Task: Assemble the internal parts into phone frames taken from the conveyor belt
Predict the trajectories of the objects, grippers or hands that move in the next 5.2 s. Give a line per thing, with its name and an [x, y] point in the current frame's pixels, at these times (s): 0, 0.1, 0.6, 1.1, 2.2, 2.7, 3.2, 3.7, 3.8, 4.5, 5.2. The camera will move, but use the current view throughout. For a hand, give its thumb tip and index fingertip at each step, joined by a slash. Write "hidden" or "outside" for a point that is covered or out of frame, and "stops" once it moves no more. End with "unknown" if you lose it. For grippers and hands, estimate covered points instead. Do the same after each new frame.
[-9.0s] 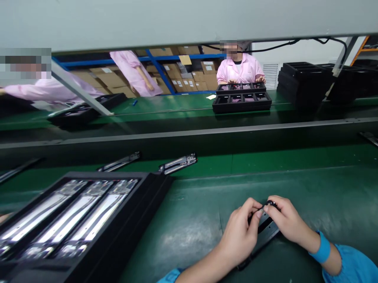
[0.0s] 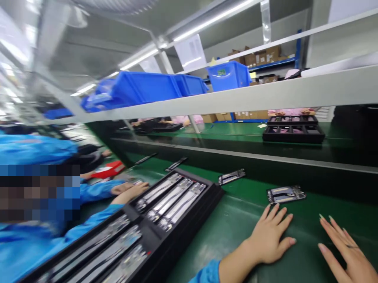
phone frame with exposed internals: [286, 194] [286, 194] [286, 194] [293, 195] [302, 275] outside outside outside outside outside outside
left hand: [297, 247]/[295, 216] [296, 245]/[295, 216] [292, 231]/[290, 215] [280, 208]/[278, 191] outside/[329, 260] outside/[323, 265] outside outside outside outside outside
right hand: [322, 250]/[318, 221] [327, 244]/[325, 219] [327, 235]/[327, 212] [326, 239]/[320, 215] [341, 233]/[333, 237] [349, 256]/[337, 251] outside outside outside outside outside

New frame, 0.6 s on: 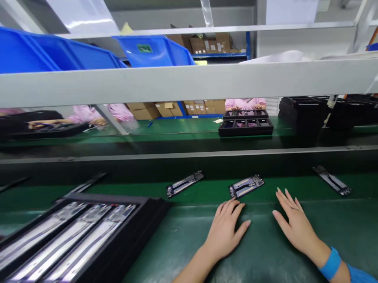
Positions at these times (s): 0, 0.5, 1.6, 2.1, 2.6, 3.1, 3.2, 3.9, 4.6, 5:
phone frame with exposed internals: [246, 186] [250, 186] [258, 256] outside outside outside outside outside outside outside
left hand: [248, 221]/[246, 206] [237, 203]/[235, 187] [267, 260]/[275, 233] [273, 260]/[271, 239] [272, 256]/[272, 263] [273, 262]/[271, 273] [274, 263]/[272, 273] [272, 266]/[273, 275] [272, 264]/[274, 273] [271, 258]/[274, 266]
right hand: [275, 212]/[275, 193] [274, 215]/[270, 198] [283, 207]/[279, 212] [288, 222]/[281, 222] [288, 274]/outside [286, 267]/outside [286, 268]/outside [287, 267]/[293, 282] stops

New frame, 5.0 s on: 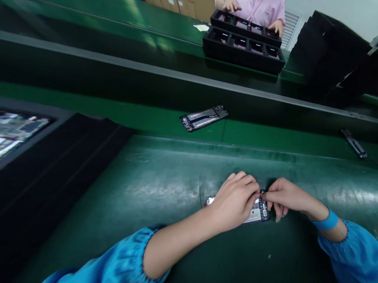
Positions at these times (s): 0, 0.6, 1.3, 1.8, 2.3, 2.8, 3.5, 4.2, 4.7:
thin black pick tool: hidden hidden [285, 187] [275, 192] [273, 186] [269, 188] stops
left hand: [255, 194]/[256, 200] [259, 200]/[264, 192] [258, 224]/[264, 197] [258, 223]/[263, 197] [257, 219]/[260, 198] [260, 221]/[260, 199] [220, 196]/[223, 199] [225, 197]/[226, 200] [225, 196]/[226, 200]
right hand: [263, 199]/[268, 210] [266, 210]/[270, 204] [283, 179]/[285, 199] [268, 187]/[277, 202] [269, 178]/[273, 196] [264, 197]/[271, 217] [263, 199]/[269, 216] stops

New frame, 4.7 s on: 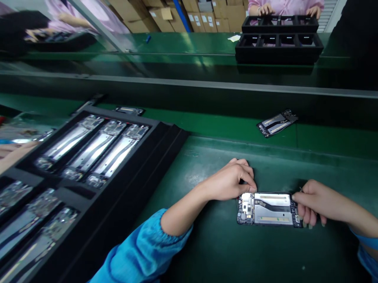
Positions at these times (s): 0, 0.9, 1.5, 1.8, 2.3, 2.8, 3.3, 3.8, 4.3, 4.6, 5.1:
phone frame with exposed internals: [269, 209] [274, 210] [275, 213] [284, 214] [300, 211] [298, 210] [304, 211] [315, 207] [371, 152] outside outside
phone frame with exposed internals: [278, 123] [278, 123] [278, 123] [278, 123] [278, 123] [278, 123] [278, 123] [278, 123] [320, 128] [296, 148] [293, 209]
left hand: [256, 191]/[256, 196] [279, 187]/[283, 196] [285, 192]/[286, 195] [281, 188]/[276, 190] [287, 183]/[287, 184] [286, 183]/[287, 184] [286, 184]/[286, 186] [285, 175]/[285, 172] [313, 142]/[305, 115] [286, 162]/[276, 127] [283, 200]/[289, 177]
right hand: [294, 202]/[300, 220] [295, 201]/[299, 219] [293, 200]/[299, 218] [304, 172]/[291, 168] [294, 181]/[288, 185] [293, 181]/[292, 186] [294, 181]/[295, 187] [305, 175]/[305, 179] unknown

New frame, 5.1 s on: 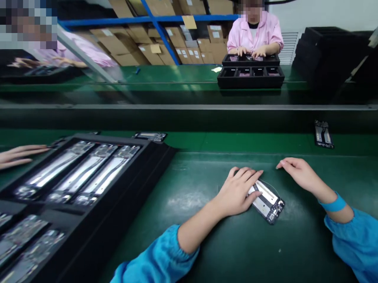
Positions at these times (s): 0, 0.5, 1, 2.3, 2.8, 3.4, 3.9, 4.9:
phone frame with exposed internals: [262, 198] [252, 215] [250, 212] [251, 213] [248, 210] [250, 211] [250, 212] [248, 214]
thin black pick tool: hidden hidden hidden hidden hidden [288, 197] [284, 191] [280, 192]
left hand: [261, 198]/[264, 177] [269, 201]/[268, 204] [268, 204]/[265, 208] [269, 198]/[270, 203] [266, 205]/[268, 199] [268, 242]/[274, 203] [268, 238]/[272, 203] [235, 198]/[238, 205]
right hand: [280, 163]/[278, 172] [275, 219]/[285, 210] [277, 211]/[286, 224] [277, 207]/[284, 217] [284, 195]/[281, 207] [279, 195]/[288, 213] [274, 188]/[286, 205] [277, 206]/[282, 220]

